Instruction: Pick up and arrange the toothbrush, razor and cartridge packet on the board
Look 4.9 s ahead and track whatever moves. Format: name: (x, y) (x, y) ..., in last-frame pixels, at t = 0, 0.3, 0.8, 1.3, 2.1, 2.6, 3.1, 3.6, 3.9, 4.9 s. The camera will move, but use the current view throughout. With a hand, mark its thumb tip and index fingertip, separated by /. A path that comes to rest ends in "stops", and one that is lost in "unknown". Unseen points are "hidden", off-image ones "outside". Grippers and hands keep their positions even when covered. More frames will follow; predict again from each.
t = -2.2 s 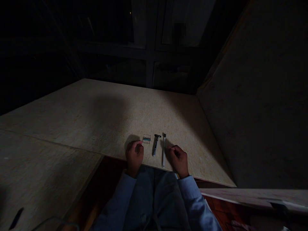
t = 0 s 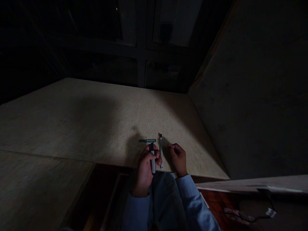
silver and black razor handle: (153, 158) (155, 161) (158, 171) (162, 174) (166, 174) (173, 177) (180, 166) (181, 155) (181, 150) (181, 150)
white toothbrush with dark bristles: (161, 150) (161, 150) (161, 150) (161, 150) (161, 150) (161, 150) (161, 150) (161, 150) (161, 150) (158, 158)
black razor head with green strip: (151, 141) (160, 143) (165, 154) (171, 161) (175, 164) (181, 165) (195, 155) (199, 152) (198, 151) (185, 156)
left hand: (157, 155)/(156, 150) (158, 151)/(159, 150) (158, 154)/(163, 162) (166, 162)/(162, 173) (168, 164)/(162, 180) (172, 166)/(167, 182) (182, 158)/(179, 157) unknown
right hand: (170, 146)/(170, 152) (170, 145)/(171, 152) (176, 154)/(171, 151) (171, 170)/(168, 153) (175, 175)/(172, 156) (184, 174)/(177, 155) (192, 160)/(194, 149) (197, 157)/(199, 148) (196, 156)/(197, 147) (185, 162)/(184, 151)

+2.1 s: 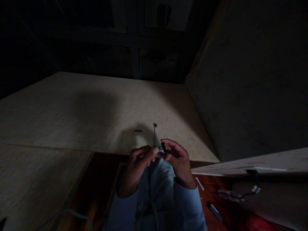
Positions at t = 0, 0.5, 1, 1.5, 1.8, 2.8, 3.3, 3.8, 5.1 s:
silver and black razor handle: (153, 155) (159, 157) (169, 149) (172, 141) (173, 137) (171, 135) stops
white toothbrush with dark bristles: (155, 139) (155, 139) (155, 139) (155, 139) (155, 139) (151, 145) (141, 148) (141, 154) (148, 152)
black razor head with green strip: (164, 148) (169, 148) (184, 140) (190, 138) (189, 137) (175, 141) (164, 149) (161, 151) (165, 146)
left hand: (157, 148)/(152, 162) (161, 150)/(157, 164) (172, 143)/(171, 143) unknown
right hand: (163, 157)/(162, 141) (171, 156)/(167, 140) (181, 144)/(184, 134) (187, 142)/(190, 134) (186, 141)/(189, 134) (174, 146)/(174, 137) (165, 158)/(163, 141) (158, 160)/(161, 142) (168, 153)/(163, 139)

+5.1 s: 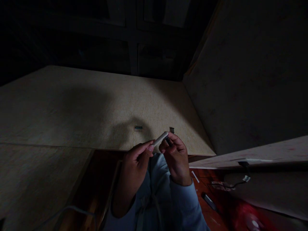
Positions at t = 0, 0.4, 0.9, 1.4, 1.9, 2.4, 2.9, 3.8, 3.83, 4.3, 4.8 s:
white toothbrush with dark bristles: (152, 147) (160, 151) (157, 141) (162, 146) (159, 142) (164, 150) (154, 140) (147, 140) (147, 140) (146, 140) (151, 141)
black razor head with green strip: (169, 141) (173, 137) (173, 137) (177, 137) (177, 139) (177, 138) (172, 140) (160, 141) (160, 141) (157, 145) (160, 146)
left hand: (152, 147)/(155, 143) (160, 151)/(163, 148) (156, 143)/(160, 138) (163, 148)/(166, 144) (160, 143)/(162, 140) (165, 150)/(167, 148) (157, 139)/(158, 141) (158, 136)/(153, 149) (157, 135)/(152, 149) (153, 134)/(155, 145) (157, 135)/(160, 147)
right hand: (172, 147)/(166, 135) (177, 144)/(171, 133) (177, 143)/(171, 131) (176, 143)/(174, 132) (182, 147)/(175, 133) (182, 147)/(176, 134) (172, 148)/(171, 134) (159, 146)/(162, 139) (160, 146)/(162, 139) (161, 150)/(161, 141) (160, 157)/(159, 140)

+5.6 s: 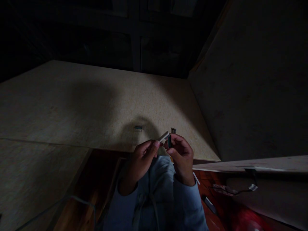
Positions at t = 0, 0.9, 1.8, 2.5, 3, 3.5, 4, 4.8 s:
white toothbrush with dark bristles: (156, 144) (158, 145) (158, 145) (160, 147) (158, 144) (158, 143) (158, 142) (165, 148)
black razor head with green strip: (169, 142) (171, 142) (170, 144) (172, 142) (171, 141) (173, 140) (178, 140) (197, 143)
left hand: (158, 142)/(158, 154) (161, 142)/(161, 154) (162, 144)/(161, 156) (162, 144)/(159, 157) (161, 142)/(156, 156) (160, 141)/(161, 153) (160, 140)/(164, 142) (172, 148)/(167, 140)
right hand: (166, 149)/(170, 136) (169, 151)/(172, 137) (168, 150)/(169, 138) (170, 147)/(170, 135) (169, 147)/(171, 136) (172, 146)/(172, 135) (175, 146)/(178, 136) (195, 146)/(194, 139)

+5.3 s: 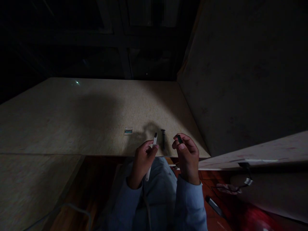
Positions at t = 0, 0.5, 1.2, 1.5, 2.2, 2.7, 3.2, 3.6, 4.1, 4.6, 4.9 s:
white toothbrush with dark bristles: (152, 154) (153, 153) (181, 140) stops
black razor head with green strip: (180, 139) (183, 138) (199, 140) (200, 143) (196, 139) (197, 139) stops
left hand: (158, 145)/(157, 144) (158, 144)/(155, 141) (184, 137)/(181, 133) (185, 136)/(181, 132) (161, 137)/(163, 135) (160, 137)/(163, 135) stops
right hand: (178, 143)/(179, 136) (179, 143)/(182, 136) (196, 143)/(198, 139) (198, 143)/(198, 141) (199, 143)/(196, 141) (199, 140)/(197, 140) (198, 141)/(197, 138) (184, 147)/(184, 145) (194, 143)/(195, 140) (201, 142)/(199, 142) (200, 141)/(199, 141)

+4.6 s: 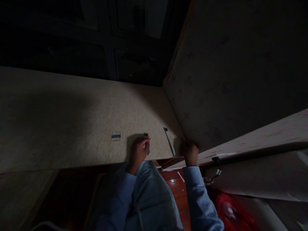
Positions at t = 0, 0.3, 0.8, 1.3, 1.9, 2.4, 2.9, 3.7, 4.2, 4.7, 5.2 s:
silver and black razor handle: (148, 145) (148, 145) (148, 145) (148, 145) (148, 145) (148, 145) (149, 142) (153, 137) (155, 146) (152, 147) (150, 150)
clear packet with teal cartridge: (116, 137) (116, 137) (116, 137) (116, 137) (117, 138) (118, 135) (131, 136) (138, 140) (144, 143) (142, 145) (140, 145)
left hand: (148, 141)/(152, 140) (148, 142)/(152, 140) (145, 142)/(149, 140) (116, 139)/(117, 134) (116, 139)/(119, 138) (117, 136)/(117, 134) (132, 134)/(134, 134) (139, 142)/(137, 141) (143, 144)/(143, 145) (142, 146)/(144, 150) (136, 149)/(139, 143)
right hand: (184, 144)/(183, 144) (184, 143)/(183, 143) (183, 146)/(183, 145) (183, 147)/(182, 146) (182, 147)/(183, 146) (181, 148)/(181, 147) (148, 143)/(149, 138) (149, 136)/(149, 136) (146, 145)/(146, 143) (142, 148)/(142, 147) (140, 150)/(138, 150)

